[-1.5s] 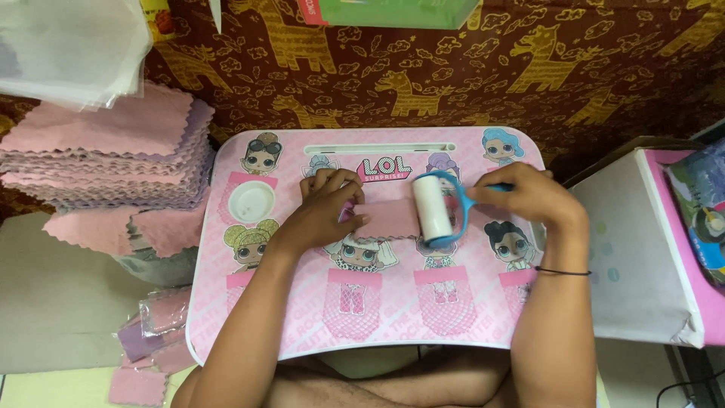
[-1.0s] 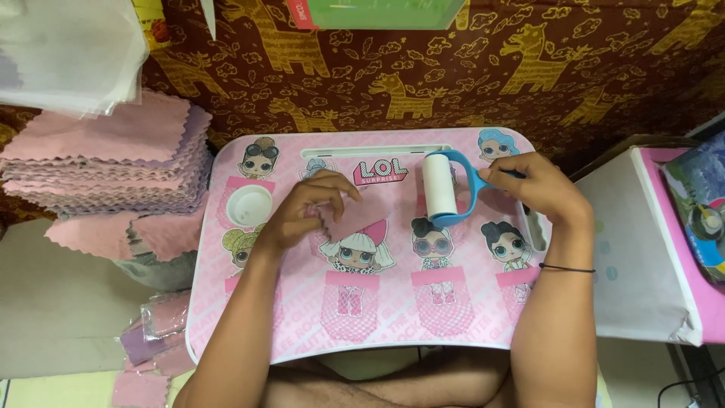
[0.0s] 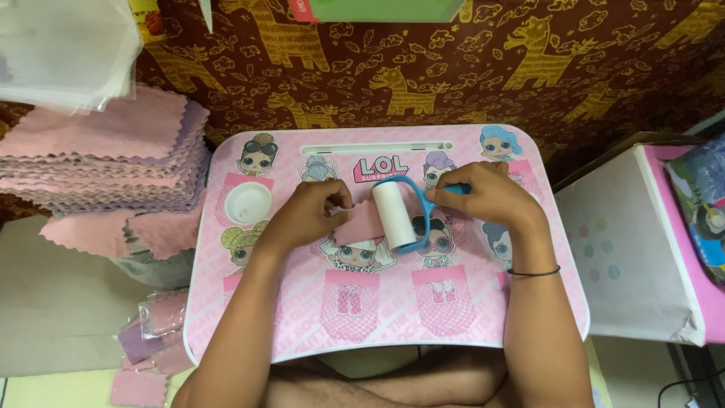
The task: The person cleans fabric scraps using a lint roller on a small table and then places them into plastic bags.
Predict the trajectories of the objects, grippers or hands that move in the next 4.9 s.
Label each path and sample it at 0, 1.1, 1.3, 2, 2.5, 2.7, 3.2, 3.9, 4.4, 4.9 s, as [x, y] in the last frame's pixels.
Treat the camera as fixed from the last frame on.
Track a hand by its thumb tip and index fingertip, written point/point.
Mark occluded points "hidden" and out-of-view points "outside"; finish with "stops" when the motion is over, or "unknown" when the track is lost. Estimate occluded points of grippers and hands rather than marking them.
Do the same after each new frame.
blue lint roller: [412, 209] [405, 206] [379, 204] [418, 175] [403, 237] [399, 236] [384, 233] [399, 233] [371, 213] [446, 168]
pink fabric piece: [362, 222] [351, 221] [334, 223] [347, 226] [349, 239] [347, 243] [347, 243] [347, 243] [347, 243] [370, 235]
left hand: [346, 219]/[346, 210] [323, 205]/[327, 209] [315, 190]/[320, 203] [329, 221]/[325, 220] [335, 248]/[338, 245] [342, 229]/[351, 206] [331, 225]/[352, 197] [332, 212]/[349, 196] [325, 201]/[349, 195] [360, 214]/[364, 200]
right hand: [435, 196]/[441, 206] [430, 194]/[431, 205] [404, 194]/[407, 202] [453, 184]/[442, 168] [443, 252]/[422, 234] [436, 251]/[416, 233] [422, 250]/[403, 232] [435, 249]/[415, 230] [405, 229]/[389, 210] [468, 194]/[462, 173]

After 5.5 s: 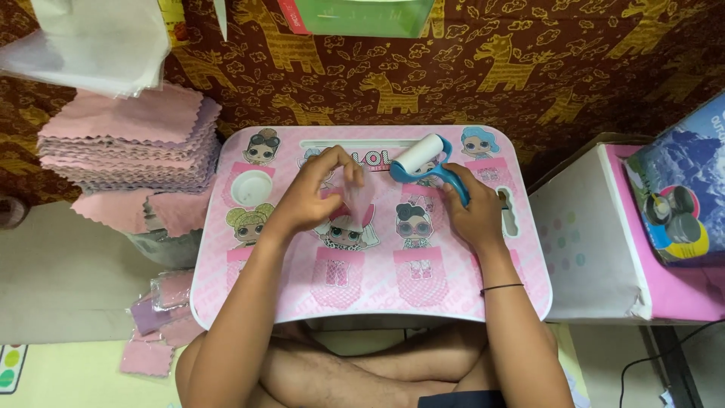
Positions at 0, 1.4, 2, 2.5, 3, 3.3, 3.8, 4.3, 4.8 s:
blue lint roller: [428, 163] [362, 207] [357, 193] [346, 187] [353, 182] [356, 192] [382, 160] [427, 163] [370, 215]
pink fabric piece: [359, 202] [328, 197] [316, 189] [301, 192] [310, 190] [314, 192] [330, 200] [342, 197] [349, 206]
left hand: [339, 199]/[348, 182] [320, 208]/[325, 188] [308, 207]/[321, 190] [301, 204]/[310, 178] [298, 203]/[304, 179] [299, 205]/[305, 180] [347, 231]/[340, 212] [333, 189]/[336, 191] [330, 220]/[332, 210]
right hand: [448, 184]/[442, 168] [389, 224]/[377, 214] [379, 206]/[368, 197] [369, 203]/[360, 192] [372, 203]/[366, 187] [378, 211]/[371, 197] [405, 183]/[395, 162] [454, 192]/[447, 170] [381, 240]/[379, 217]

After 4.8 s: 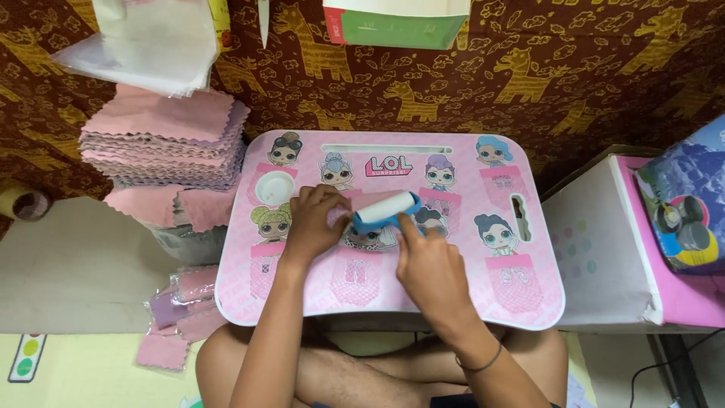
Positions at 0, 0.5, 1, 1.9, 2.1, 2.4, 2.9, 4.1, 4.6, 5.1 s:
blue lint roller: [389, 214] [384, 224] [364, 194] [379, 195] [386, 198] [422, 213] [462, 166] outside stops
pink fabric piece: [374, 202] [370, 205] [366, 212] [379, 212] [369, 208] [375, 208] [375, 211] [355, 206] [360, 208] [393, 193]
left hand: [347, 220]/[350, 211] [331, 212]/[336, 202] [327, 207]/[335, 199] [345, 221]/[352, 202] [346, 222]/[351, 202] [350, 220]/[351, 203] [354, 224]/[352, 201] [331, 204]/[331, 184] [336, 222]/[341, 197] [330, 200]/[333, 196]
right hand: [399, 237]/[397, 216] [394, 252]/[393, 230] [381, 215]/[376, 200] [406, 209]/[397, 197] [412, 211]/[403, 202] [451, 226]/[438, 212] [485, 221]/[486, 183] [375, 110]/[340, 80] [373, 220]/[377, 208] [401, 184]/[395, 181]

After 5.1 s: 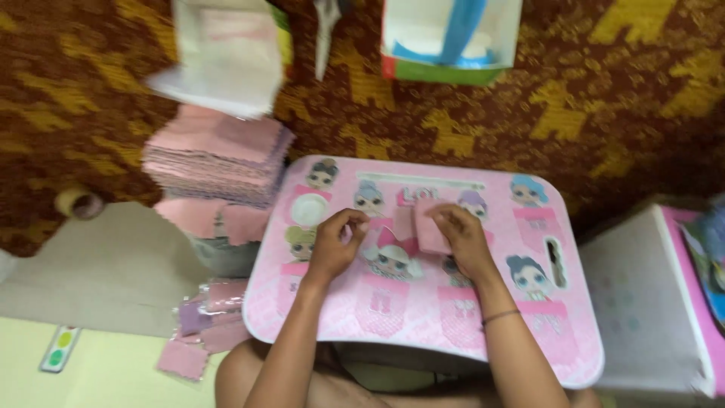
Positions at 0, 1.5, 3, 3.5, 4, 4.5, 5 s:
pink fabric piece: [427, 226] [419, 238] [448, 216] [431, 234] [474, 203] [452, 208] [429, 219]
clear plastic bag: hidden hidden [396, 191] [403, 250] [400, 238] [398, 243] [401, 250]
left hand: [365, 227]/[368, 223] [392, 258]/[402, 257] [386, 188]/[376, 195] [407, 219]/[407, 188] [391, 220]/[386, 217] [394, 224]/[390, 219] [398, 235]/[401, 236]
right hand: [436, 218]/[429, 214] [450, 241]/[412, 239] [469, 204]/[446, 212] [417, 234]/[417, 234] [468, 215]/[470, 200] [446, 212]/[476, 179] [428, 225]/[446, 202]

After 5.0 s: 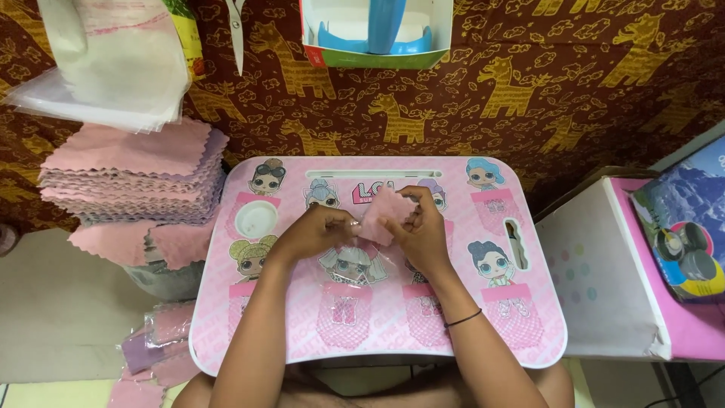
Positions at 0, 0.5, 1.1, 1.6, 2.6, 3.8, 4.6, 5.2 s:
pink fabric piece: [385, 215] [385, 226] [381, 242] [383, 241] [381, 243] [367, 235] [374, 229] [375, 225]
clear plastic bag: [358, 252] [353, 266] [357, 249] [365, 255] [366, 249] [369, 224] [374, 219] [375, 224]
left hand: [354, 236]/[357, 236] [356, 233]/[364, 223] [358, 217]/[363, 209] [361, 241]/[367, 228] [373, 229]/[373, 223] [356, 203]/[350, 192] [350, 208]/[358, 201] [338, 204]/[359, 207]
right hand: [384, 221]/[400, 195] [388, 219]/[401, 193] [381, 241]/[384, 194] [385, 232]/[393, 218] [382, 229]/[374, 216] [386, 234]/[403, 174] [402, 213]/[393, 196] [419, 203]/[402, 214]

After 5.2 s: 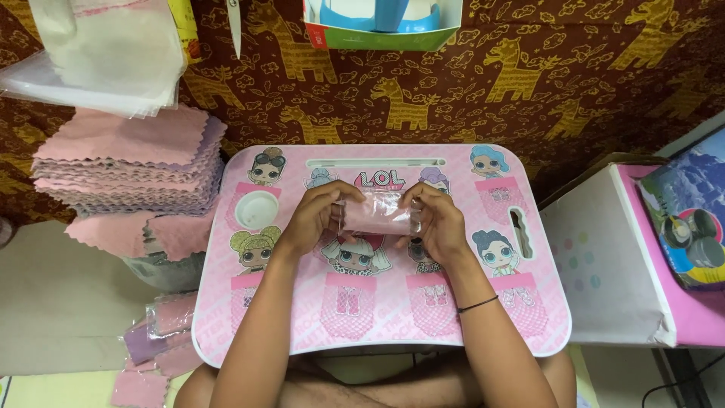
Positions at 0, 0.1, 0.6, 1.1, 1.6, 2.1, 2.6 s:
clear plastic bag: [377, 213] [377, 211] [376, 211] [377, 212] [379, 205] [384, 199] [384, 208]
left hand: [339, 193]/[361, 195] [345, 196]/[359, 196] [354, 197]/[359, 180] [345, 196]/[351, 188] [384, 233]/[374, 190] [368, 203]/[369, 193] [368, 212]/[370, 202]
right hand: [423, 191]/[405, 202] [406, 199]/[404, 201] [402, 196]/[408, 175] [411, 193]/[402, 194] [400, 198]/[407, 175] [398, 202]/[420, 157] [394, 205]/[409, 162]

